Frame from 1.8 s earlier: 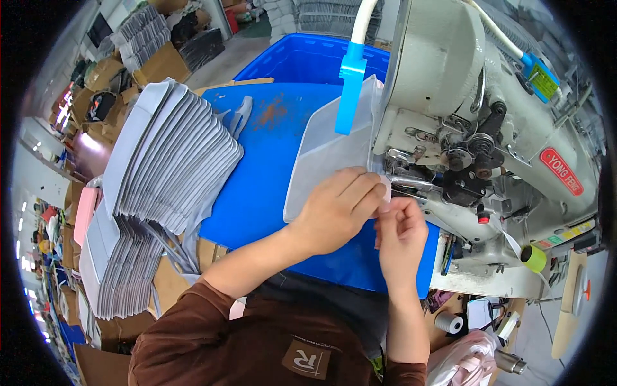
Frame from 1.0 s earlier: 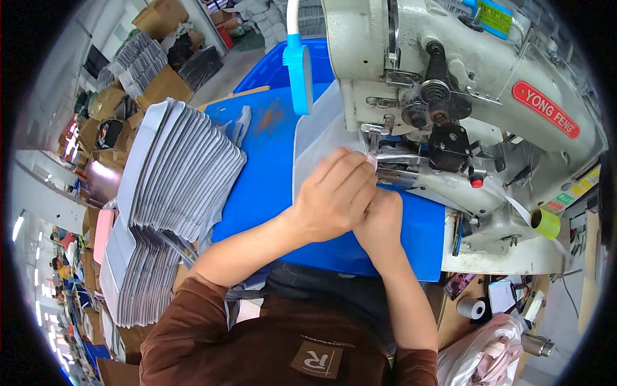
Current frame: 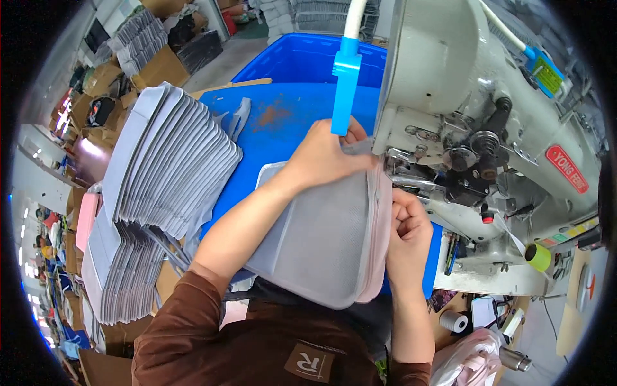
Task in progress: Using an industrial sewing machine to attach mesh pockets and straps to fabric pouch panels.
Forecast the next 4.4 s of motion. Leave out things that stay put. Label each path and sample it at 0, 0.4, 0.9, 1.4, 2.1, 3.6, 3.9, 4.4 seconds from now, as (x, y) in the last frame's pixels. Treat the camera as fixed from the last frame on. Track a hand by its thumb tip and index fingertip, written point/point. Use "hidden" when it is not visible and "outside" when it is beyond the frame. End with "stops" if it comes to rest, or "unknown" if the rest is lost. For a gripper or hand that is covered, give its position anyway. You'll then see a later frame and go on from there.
gray mesh pouch with pink zipper: (323, 232) (324, 195) (336, 182) (352, 171) (324, 155) (327, 160) (319, 150) (291, 191)
left hand: (375, 163)/(362, 141) (345, 280)/(374, 243) (348, 235)/(362, 227) (358, 208)/(370, 200) (369, 212)/(376, 198) (365, 212)/(376, 198) (371, 206)/(383, 190) (366, 182)/(369, 152)
right hand: (380, 210)/(383, 193) (380, 228)/(384, 224) (361, 217)/(363, 228) (362, 213)/(368, 226) (373, 203)/(373, 213) (352, 215)/(358, 222) (352, 204)/(360, 209) (365, 195)/(364, 212)

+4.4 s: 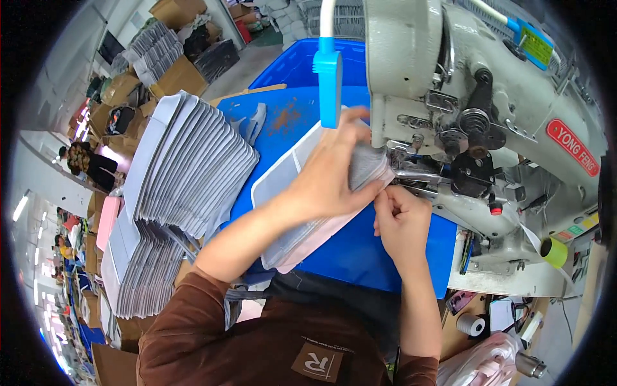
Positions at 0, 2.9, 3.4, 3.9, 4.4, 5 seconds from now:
gray mesh pouch with pink zipper: (304, 188) (353, 226) (350, 221) (349, 194) (351, 169) (373, 161)
left hand: (376, 177)/(377, 147) (190, 377)/(167, 341) (350, 300)/(372, 283) (369, 280)/(382, 263) (381, 239)/(390, 223) (371, 185)/(379, 179)
right hand: (377, 191)/(376, 208) (376, 219)/(385, 194) (383, 252)/(395, 227) (396, 222)/(394, 205) (400, 205)/(397, 189) (383, 186)/(384, 189)

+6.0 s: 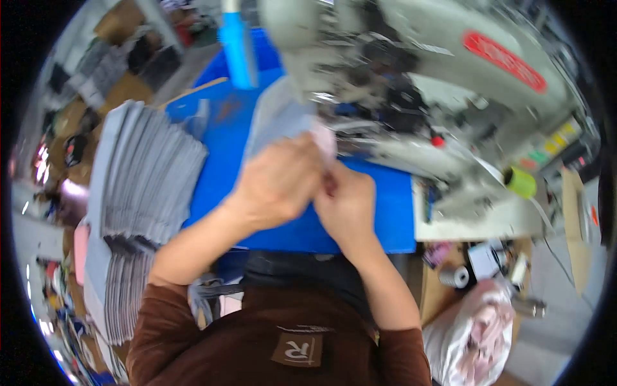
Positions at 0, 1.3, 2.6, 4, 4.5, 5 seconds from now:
gray mesh pouch with pink zipper: (284, 121) (274, 119) (284, 198) (256, 161) (266, 170) (262, 147)
left hand: (308, 177)/(315, 160) (324, 159)/(327, 151) (320, 128)/(318, 116) (287, 197)/(282, 190) (311, 240)/(323, 214) (324, 198)/(330, 175)
right hand: (313, 175)/(320, 177) (310, 168)/(315, 169) (341, 164)/(334, 149) (312, 207)/(312, 188) (331, 207)/(332, 217) (336, 165)/(330, 184)

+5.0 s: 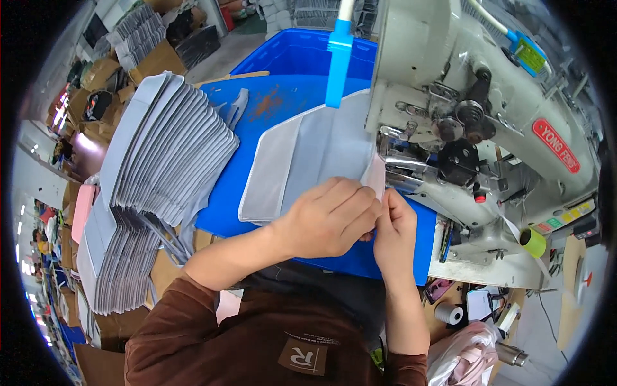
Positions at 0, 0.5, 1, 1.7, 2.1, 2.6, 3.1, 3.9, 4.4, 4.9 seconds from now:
gray mesh pouch with pink zipper: (310, 159) (308, 141) (316, 137) (312, 149) (297, 145) (290, 157) (298, 205) (330, 241) (331, 232) (337, 227)
left hand: (362, 224)/(374, 204) (373, 193)/(381, 178) (334, 190)/(330, 184) (357, 204)/(364, 191) (366, 193)/(376, 175) (373, 181)/(375, 175) (379, 168)/(375, 133) (375, 174)/(370, 150) (373, 177)/(361, 126) (380, 164)/(377, 121)
right hand: (377, 194)/(367, 210) (376, 180)/(371, 189) (359, 188)/(358, 200) (344, 199)/(353, 203) (348, 186)/(354, 189) (358, 185)/(361, 193) (371, 181)/(367, 193) (384, 193)/(384, 177) (374, 196)/(385, 174) (393, 203)/(390, 197)

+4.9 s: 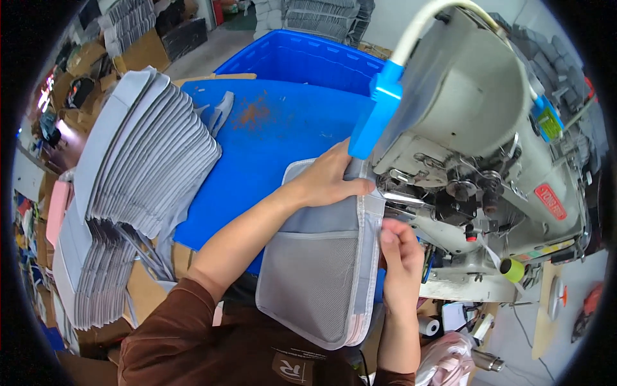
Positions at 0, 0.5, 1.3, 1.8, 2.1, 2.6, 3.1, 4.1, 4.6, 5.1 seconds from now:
gray mesh pouch with pink zipper: (320, 246) (321, 243) (329, 203) (340, 176) (334, 183) (364, 112) (313, 68) hidden hidden hidden
left hand: (372, 191)/(370, 143) (364, 230)/(375, 197) (365, 242)/(361, 179) (373, 206)/(369, 156) (384, 261)/(377, 204) (358, 123)/(358, 90) (330, 222)/(323, 184) unknown
right hand: (383, 232)/(380, 225) (417, 238)/(408, 225) (384, 230)/(381, 215) (372, 247)/(374, 239) (359, 249)/(373, 231) (355, 242)/(361, 237) (358, 245)/(362, 239) (462, 382)/(460, 383) outside unknown

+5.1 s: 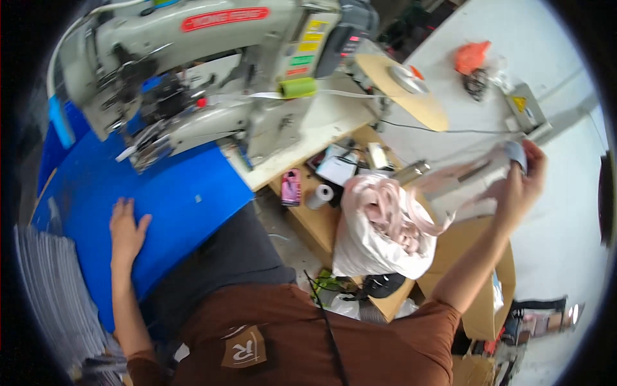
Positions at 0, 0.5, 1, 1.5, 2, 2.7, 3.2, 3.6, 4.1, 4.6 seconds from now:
pink zipper loop with gray tab: (468, 181) (208, 210) (166, 219) (143, 210) (122, 217) (119, 227) (131, 221) (114, 238) (129, 235) (126, 234)
left hand: (144, 217)/(130, 198) (167, 257)/(160, 219) (76, 282)/(70, 257) (91, 193)/(80, 180) (144, 156)/(140, 158) (154, 201)/(154, 195) (128, 228)/(113, 202) unknown
right hand: (512, 156)/(517, 141) (261, 168)/(229, 119) (228, 153)/(213, 137) (210, 167)/(214, 157) (262, 97)/(264, 92) (157, 196)/(159, 176) (155, 202)/(162, 202) (146, 205)/(150, 207) (154, 183)/(160, 186) (157, 184)/(148, 182)

